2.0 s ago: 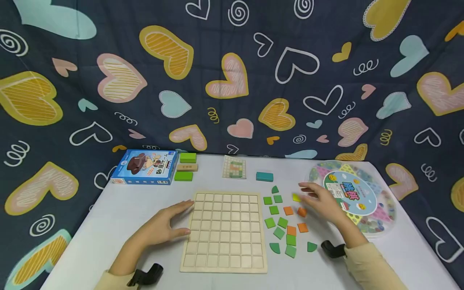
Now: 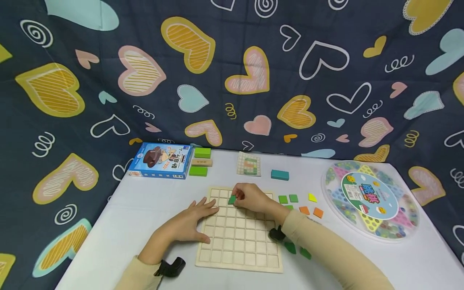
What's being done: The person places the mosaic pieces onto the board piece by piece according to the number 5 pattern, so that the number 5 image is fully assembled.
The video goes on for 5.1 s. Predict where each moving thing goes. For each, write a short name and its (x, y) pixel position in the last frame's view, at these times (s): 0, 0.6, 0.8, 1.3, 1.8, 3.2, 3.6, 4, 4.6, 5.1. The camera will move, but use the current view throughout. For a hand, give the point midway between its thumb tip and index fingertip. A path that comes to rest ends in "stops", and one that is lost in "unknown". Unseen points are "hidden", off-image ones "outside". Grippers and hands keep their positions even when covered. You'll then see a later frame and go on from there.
orange square tile: hidden hidden hidden (304, 210) (285, 206) (231, 210) stops
orange square tile: (304, 210) (304, 210) hidden hidden hidden hidden (319, 210) (316, 209) (239, 216) (230, 220)
right hand: (230, 201) (244, 198) (271, 199) (302, 210) (281, 207) (281, 207) (318, 210) (314, 211) (237, 218) (227, 221)

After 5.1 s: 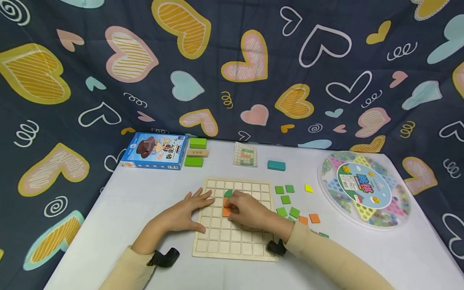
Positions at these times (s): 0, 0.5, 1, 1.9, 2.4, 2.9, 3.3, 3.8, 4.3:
orange square tile: (315, 218) (315, 217) (315, 217) (240, 213) stops
orange square tile: (303, 220) (303, 220) (303, 220) (303, 220) (303, 220) (303, 220) (304, 219) (267, 214) (247, 213)
right hand: (224, 213) (291, 207) (312, 217) (237, 214) (242, 209) (303, 216) (303, 219) (265, 214) (245, 214)

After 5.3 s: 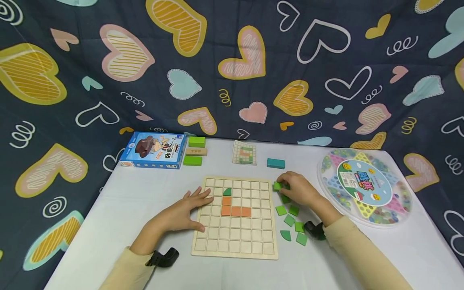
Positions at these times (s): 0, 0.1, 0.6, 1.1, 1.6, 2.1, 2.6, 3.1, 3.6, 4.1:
green square tile: (277, 186) (270, 185) (237, 192) stops
green square tile: (289, 186) (289, 186) (289, 186) (289, 186) (289, 186) (256, 192) (246, 192) stops
green square tile: (285, 199) (285, 199) (285, 199) (285, 199) (285, 199) (285, 199) (286, 198) (286, 198) (272, 195) (255, 193)
right hand: (273, 186) (266, 186) (234, 193) (249, 185) (286, 186) (252, 191) (253, 185) (283, 198) (269, 196) (251, 194)

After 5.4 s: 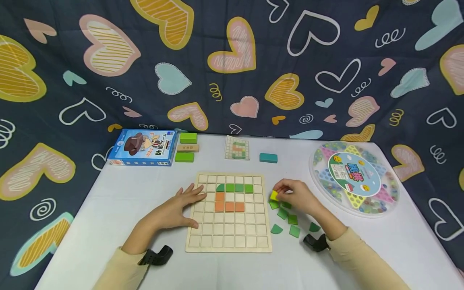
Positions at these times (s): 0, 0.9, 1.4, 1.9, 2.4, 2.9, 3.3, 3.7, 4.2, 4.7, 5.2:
yellow quarter-circle tile: (274, 196) (249, 207) stops
green square tile: (274, 204) (274, 204) (274, 202) (254, 218) stops
green square tile: (286, 205) (286, 205) (286, 205) (286, 205) (286, 205) (289, 203) (289, 203) (260, 226) (251, 229) stops
right hand: (273, 194) (266, 197) (271, 203) (251, 219) (248, 220) (286, 203) (286, 204) (259, 226) (249, 230) (268, 223) (310, 226)

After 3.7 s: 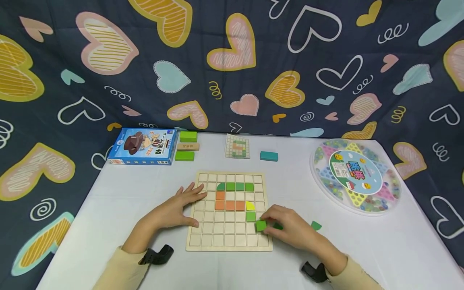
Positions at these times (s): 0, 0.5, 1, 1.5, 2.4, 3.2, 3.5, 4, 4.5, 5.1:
green square tile: (261, 226) (252, 228) stops
dark green quarter-circle tile: (315, 226) (315, 226) (315, 226) (315, 224) (254, 239) stops
green square tile: (284, 212) (284, 212) (284, 212) (284, 212) (284, 212) (284, 212) (284, 212) (284, 212) (284, 212) (242, 238)
right hand: (260, 225) (249, 229) (268, 223) (311, 225) (249, 240) (247, 240) (248, 239) (266, 222) (281, 213) (238, 239)

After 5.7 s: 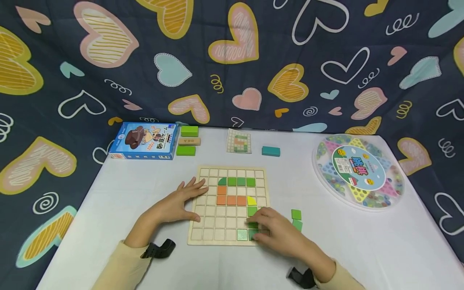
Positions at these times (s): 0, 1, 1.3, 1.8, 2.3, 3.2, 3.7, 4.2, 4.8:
green square tile: (297, 214) (267, 219) (237, 235) (231, 234) stops
dark green quarter-circle tile: (279, 222) (279, 222) (279, 222) (279, 222) (278, 222) (229, 232) (220, 232) stops
right hand: (249, 228) (264, 221) (234, 236) (230, 234) (274, 222) (225, 234) (214, 236) (217, 236) (287, 223)

